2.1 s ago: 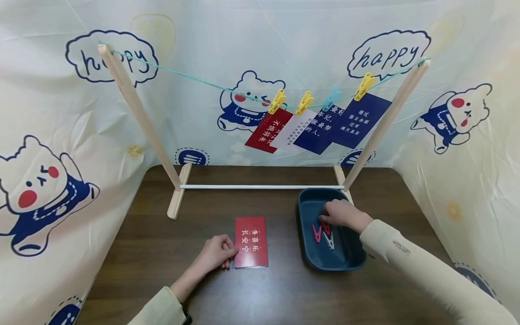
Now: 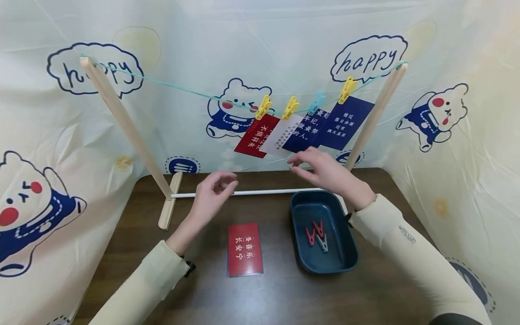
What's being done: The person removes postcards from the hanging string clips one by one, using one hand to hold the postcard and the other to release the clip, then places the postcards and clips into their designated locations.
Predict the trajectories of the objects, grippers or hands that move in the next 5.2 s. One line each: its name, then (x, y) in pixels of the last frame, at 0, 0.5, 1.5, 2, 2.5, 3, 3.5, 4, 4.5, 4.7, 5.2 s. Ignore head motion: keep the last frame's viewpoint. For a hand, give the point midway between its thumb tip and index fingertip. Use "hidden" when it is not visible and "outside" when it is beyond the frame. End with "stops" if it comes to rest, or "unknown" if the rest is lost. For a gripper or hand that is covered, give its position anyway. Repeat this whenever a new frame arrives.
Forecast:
red postcard with white text: (256, 136) (256, 136) (260, 139) (259, 140) (259, 139) (257, 140) (251, 143) (246, 149) (236, 158) (236, 163) (239, 171)
yellow clothespin: (263, 107) (263, 107) (263, 107) (263, 111) (263, 110) (261, 107) (264, 102) (267, 99) (279, 115) (286, 122) (297, 137)
left hand: (229, 181) (226, 151) (237, 145) (236, 147) (235, 146) (233, 148) (226, 153) (218, 160) (209, 171) (209, 175) (213, 185)
right hand: (283, 168) (273, 133) (259, 103) (257, 109) (260, 108) (258, 105) (261, 101) (264, 99) (275, 113) (282, 121) (294, 138)

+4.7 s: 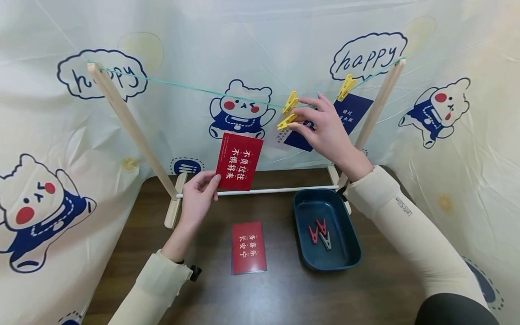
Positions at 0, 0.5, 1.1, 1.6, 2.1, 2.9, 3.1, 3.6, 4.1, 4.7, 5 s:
red postcard with white text: (239, 162) (242, 171) (239, 194) (246, 215) (248, 234) (248, 245) stops
yellow clothespin: (287, 122) (298, 137) (306, 169) (312, 188) (315, 201) (313, 217) (312, 219) (311, 221) stops
left hand: (212, 175) (216, 185) (219, 210) (224, 230) (229, 247) (228, 260) (228, 261) (228, 262) (227, 261) (227, 261) (228, 257)
right hand: (282, 121) (295, 137) (300, 169) (305, 188) (308, 202) (306, 216) (306, 218) (305, 218) stops

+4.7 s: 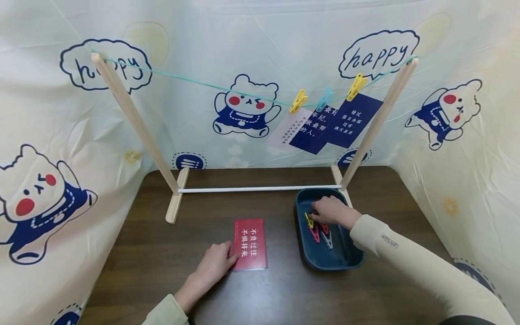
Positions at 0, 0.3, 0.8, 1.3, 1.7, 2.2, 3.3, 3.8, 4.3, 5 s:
left hand: (228, 258) (229, 254) (229, 234) (239, 203) (252, 174) (261, 140) (270, 140) (269, 140) (268, 141) (262, 147)
right hand: (306, 217) (304, 217) (305, 208) (304, 180) (303, 134) (297, 95) (292, 98) (294, 101) (296, 95) (298, 89)

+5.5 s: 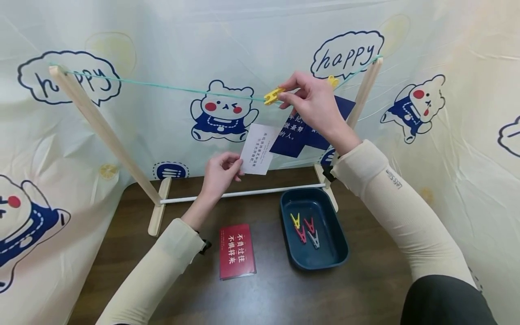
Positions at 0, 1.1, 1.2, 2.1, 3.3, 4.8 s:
white postcard: (258, 149) (236, 173) (235, 176) (229, 202) (235, 246) (236, 249)
yellow clothespin: (273, 96) (293, 145) (296, 150) (311, 188) (310, 210) (307, 213)
left hand: (236, 160) (216, 187) (215, 191) (207, 216) (212, 257) (214, 261)
right hand: (272, 93) (291, 143) (292, 147) (302, 183) (301, 205) (300, 208)

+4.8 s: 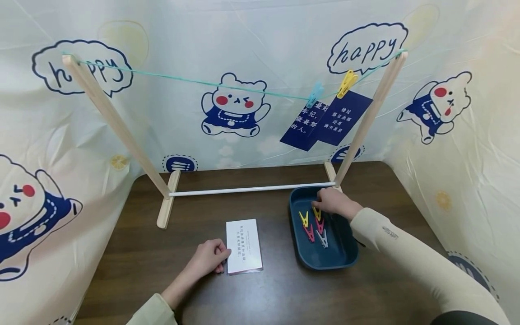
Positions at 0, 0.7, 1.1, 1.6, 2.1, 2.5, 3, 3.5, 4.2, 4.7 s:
left hand: (221, 256) (219, 252) (225, 235) (251, 203) (268, 160) (273, 143) (281, 139) (283, 144) (283, 145) (279, 146)
right hand: (309, 207) (316, 205) (318, 190) (323, 153) (324, 104) (311, 81) (309, 86) (306, 90) (309, 91) (310, 82)

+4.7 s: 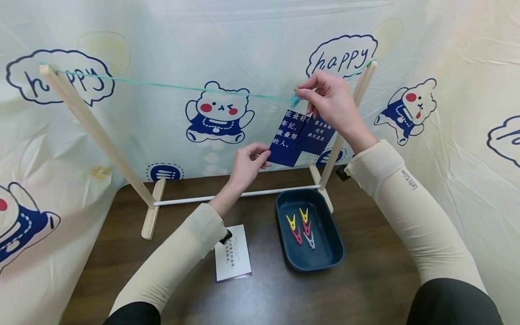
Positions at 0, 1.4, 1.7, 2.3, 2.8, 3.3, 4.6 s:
navy postcard with large white text: (289, 138) (264, 149) (262, 152) (258, 167) (250, 182) (244, 201) (233, 250)
light blue clothespin: (296, 98) (300, 123) (303, 136) (301, 153) (295, 175) (296, 194) (302, 252)
left hand: (263, 151) (238, 165) (235, 168) (233, 187) (226, 202) (221, 221) (210, 263)
right hand: (290, 89) (296, 119) (299, 132) (294, 149) (288, 170) (289, 189) (291, 243)

